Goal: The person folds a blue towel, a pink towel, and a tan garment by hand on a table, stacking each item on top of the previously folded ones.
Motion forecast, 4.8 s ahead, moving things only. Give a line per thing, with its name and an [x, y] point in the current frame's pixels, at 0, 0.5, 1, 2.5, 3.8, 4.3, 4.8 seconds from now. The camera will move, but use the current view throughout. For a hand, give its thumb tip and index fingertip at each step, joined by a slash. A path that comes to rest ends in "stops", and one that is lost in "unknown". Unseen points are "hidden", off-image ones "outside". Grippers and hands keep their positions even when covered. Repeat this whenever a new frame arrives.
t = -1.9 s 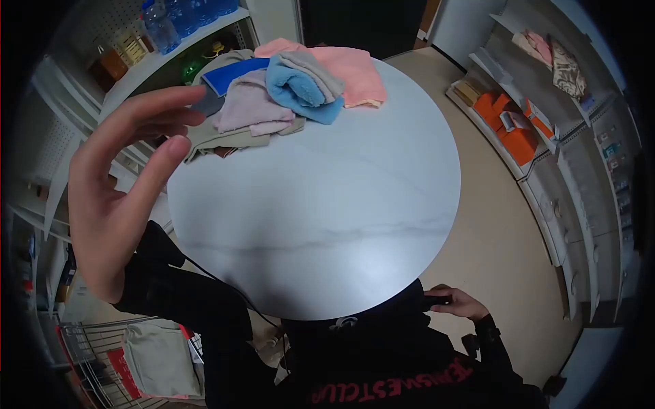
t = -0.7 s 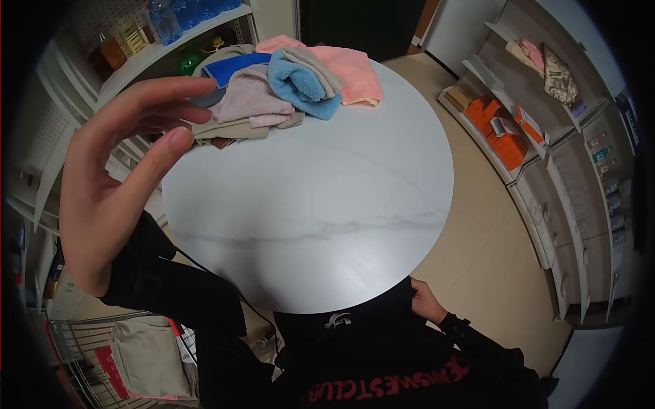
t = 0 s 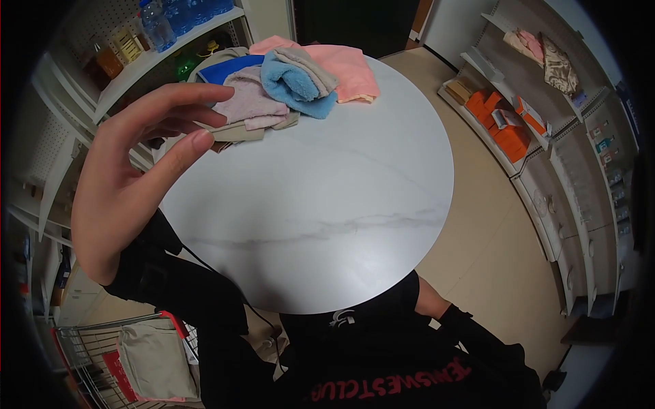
left hand: [204, 142]/[223, 98] [227, 154]/[247, 107] [221, 151]/[234, 107] unknown
right hand: [394, 294]/[392, 271] [387, 290]/[384, 270] [429, 301]/[424, 296] [270, 84]/[263, 69] unknown

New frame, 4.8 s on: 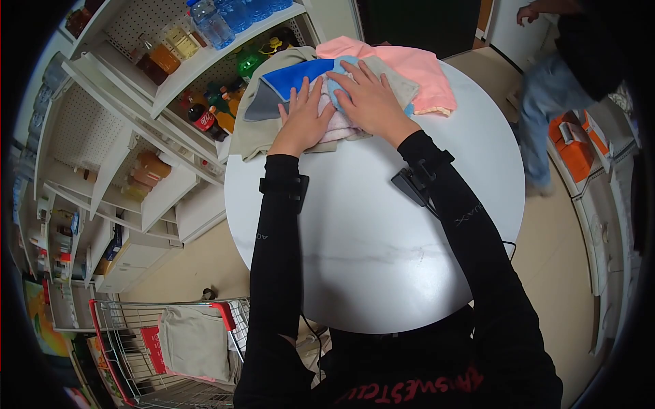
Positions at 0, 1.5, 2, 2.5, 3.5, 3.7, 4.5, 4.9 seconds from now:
pale gray towel with pink stain: [399, 84] [348, 56] [329, 94] [385, 143] [451, 140] stops
light blue towel: [337, 82] [337, 82] [337, 82] [337, 82] [354, 80] [331, 87] [352, 84] [326, 90]

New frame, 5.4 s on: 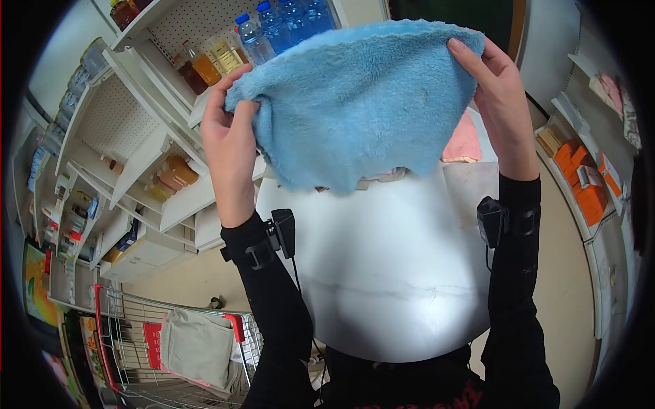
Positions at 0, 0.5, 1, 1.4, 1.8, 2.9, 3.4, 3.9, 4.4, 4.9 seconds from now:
light blue towel: [358, 107] [356, 136] [335, 121] [373, 263] [373, 246] [381, 268] [383, 268] [386, 268] stops
left hand: [254, 101]/[249, 69] [235, 110]/[235, 82] [185, 168]/[160, 139] [298, 327]/[310, 314] [297, 275]/[309, 256] [316, 305]/[322, 286] [302, 242]/[299, 225] [307, 232]/[304, 223] [318, 229]/[315, 223] [320, 236]/[323, 230]
right hand: [452, 47]/[438, 40] [456, 50]/[439, 37] [492, 63]/[474, 50] [479, 278]/[471, 277] [443, 208]/[437, 205] [435, 239]/[416, 230] [435, 216]/[416, 191] [438, 201]/[432, 194] [446, 193]/[451, 190] [447, 191]/[451, 190]

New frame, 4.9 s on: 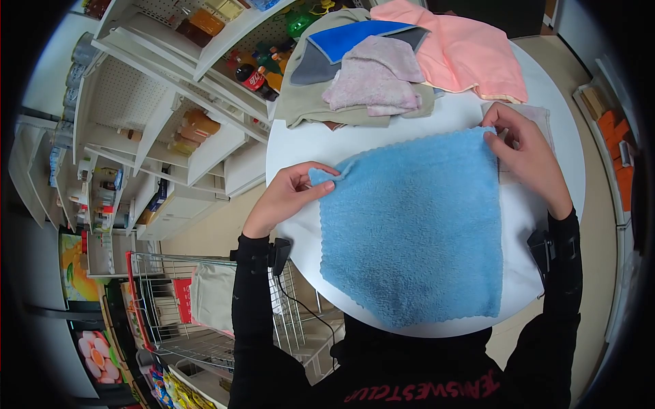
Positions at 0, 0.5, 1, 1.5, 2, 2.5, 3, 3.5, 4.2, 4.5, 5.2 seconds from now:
light blue towel: [411, 225] [413, 226] [416, 224] [417, 227] [418, 225] [417, 222] [394, 156] [386, 271] [393, 221] [394, 214] [397, 215]
left hand: [332, 185]/[337, 177] [332, 184]/[340, 177] [335, 181]/[340, 166] [335, 184]/[341, 174] [338, 189]/[344, 170] [325, 167]/[325, 178] [211, 146]/[219, 139] [278, 327]/[285, 302] [306, 227]/[301, 213] [327, 230]/[322, 195] [318, 240]/[302, 239]
right hand: [487, 137]/[492, 137] [483, 146]/[489, 144] [484, 142]/[489, 142] [481, 147]/[485, 149] [483, 146]/[485, 147] [490, 138]/[495, 142] [533, 88]/[514, 56] [513, 304]/[513, 296] [470, 161]/[459, 150] [468, 146]/[457, 130] [479, 218]/[467, 216]

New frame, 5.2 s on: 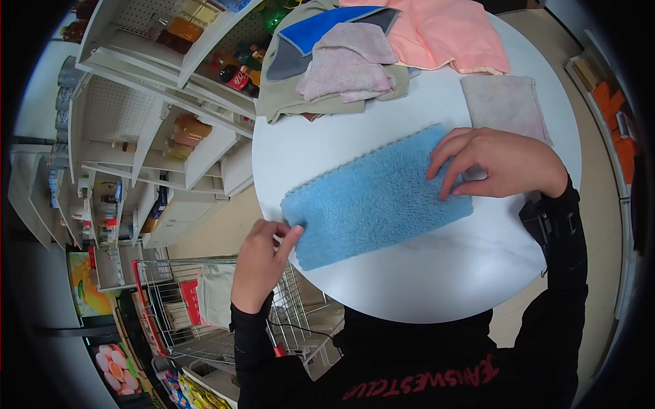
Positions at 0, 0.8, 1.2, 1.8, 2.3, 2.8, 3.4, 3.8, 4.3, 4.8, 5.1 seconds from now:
light blue towel: [377, 199] [336, 188] [383, 172] [375, 181] [372, 185] [409, 208] [452, 104] [512, 107] [520, 112] [521, 99] [521, 99]
left hand: [301, 230]/[289, 231] [275, 198]/[246, 173] [370, 236]/[397, 195] [364, 240]/[381, 201] [356, 212]/[330, 157] [376, 226]/[372, 162] [430, 133]/[420, 115] [494, 144]/[474, 112] [486, 159]/[488, 95] [485, 154]/[487, 115] [483, 157]/[493, 128]
right hand: [463, 196]/[449, 195] [462, 195]/[444, 192] [463, 191]/[444, 183] [462, 189]/[432, 177] [462, 184]/[434, 171] [433, 206]/[408, 139] [471, 77]/[463, 48] [522, 78]/[521, 55] [527, 86]/[526, 57] [542, 131]/[537, 102] [526, 148]/[520, 130]

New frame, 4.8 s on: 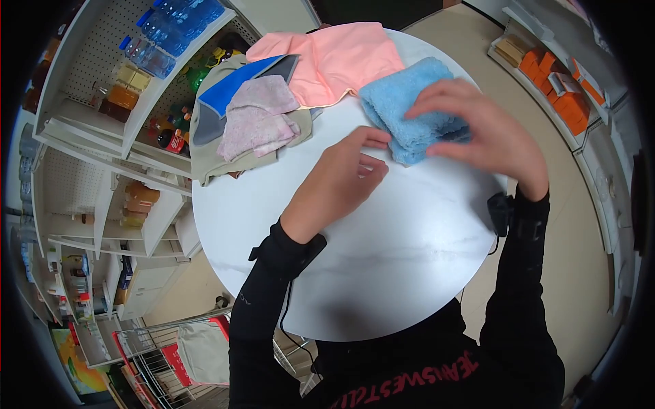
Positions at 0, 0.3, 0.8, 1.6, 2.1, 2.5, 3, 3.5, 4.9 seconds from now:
mottled pale pink towel: [258, 117] [258, 117] [258, 117] [283, 161] [212, 115] [184, 121] [169, 169] [174, 185] [315, 249]
left hand: [386, 172]/[383, 134] [387, 174]/[392, 144] [302, 157]/[313, 128] [253, 151]/[248, 132] [170, 143]/[164, 120] [131, 137]/[118, 113] [93, 159]/[96, 144] [82, 189]/[91, 177] [248, 252]/[245, 243]
right hand: [437, 131]/[424, 107] [425, 152]/[414, 139] [408, 146]/[389, 134] [274, 128]/[272, 101] [166, 58]/[168, 48] [121, 115]/[115, 84] [125, 107]/[123, 102] [178, 189]/[172, 152] [361, 200]/[350, 187]

